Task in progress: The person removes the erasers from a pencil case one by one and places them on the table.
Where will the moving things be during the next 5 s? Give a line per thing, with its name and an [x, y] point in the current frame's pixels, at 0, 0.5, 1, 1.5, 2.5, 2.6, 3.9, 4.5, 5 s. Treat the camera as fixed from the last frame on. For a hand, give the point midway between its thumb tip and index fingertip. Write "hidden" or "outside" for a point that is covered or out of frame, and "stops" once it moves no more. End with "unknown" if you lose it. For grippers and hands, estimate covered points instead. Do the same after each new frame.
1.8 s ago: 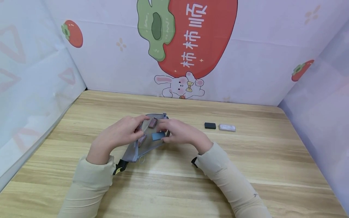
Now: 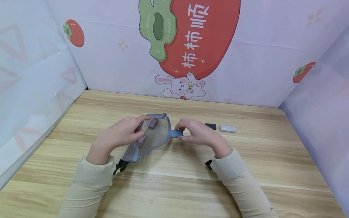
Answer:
blue eraser: [176, 134] [182, 133] [188, 131] [196, 128] [208, 128] [209, 128] [212, 132] [212, 134] [212, 135]
right hand: [177, 136] [182, 135] [189, 133] [197, 130] [210, 130] [210, 130] [214, 134] stops

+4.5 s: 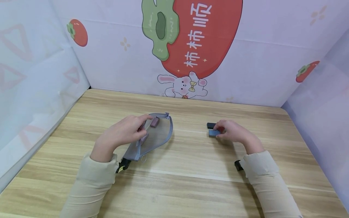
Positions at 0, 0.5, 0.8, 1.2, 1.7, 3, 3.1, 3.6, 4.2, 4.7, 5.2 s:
right hand: [216, 135] [216, 136] [216, 136] [216, 136] [215, 137] [215, 134] [214, 133] [209, 133] [203, 134] [199, 134] [192, 133]

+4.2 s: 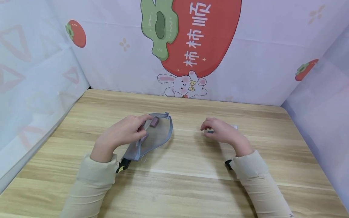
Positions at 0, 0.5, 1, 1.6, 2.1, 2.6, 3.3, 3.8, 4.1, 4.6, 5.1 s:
right hand: [203, 133] [199, 133] [192, 132] [185, 132] [179, 133] [173, 133] [164, 135] [160, 133] [157, 134] [152, 137] [150, 137]

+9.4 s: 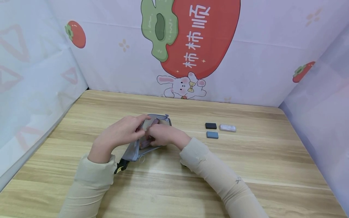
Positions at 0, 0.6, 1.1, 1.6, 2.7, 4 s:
long light pink eraser: [145, 143] [146, 144] [147, 144] [149, 144] [157, 140] [171, 137]
right hand: [149, 143] [150, 144] [151, 143] [153, 142] [160, 141] [174, 139]

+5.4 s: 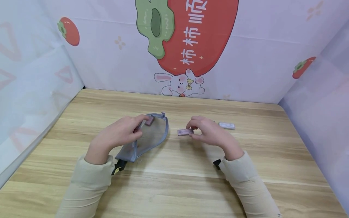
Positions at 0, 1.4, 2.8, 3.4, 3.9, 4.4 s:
long light pink eraser: [185, 132] [204, 128] [218, 128] [223, 129] [225, 130] [226, 132]
right hand: [189, 134] [209, 131] [223, 130] [227, 132] [230, 132] [231, 133]

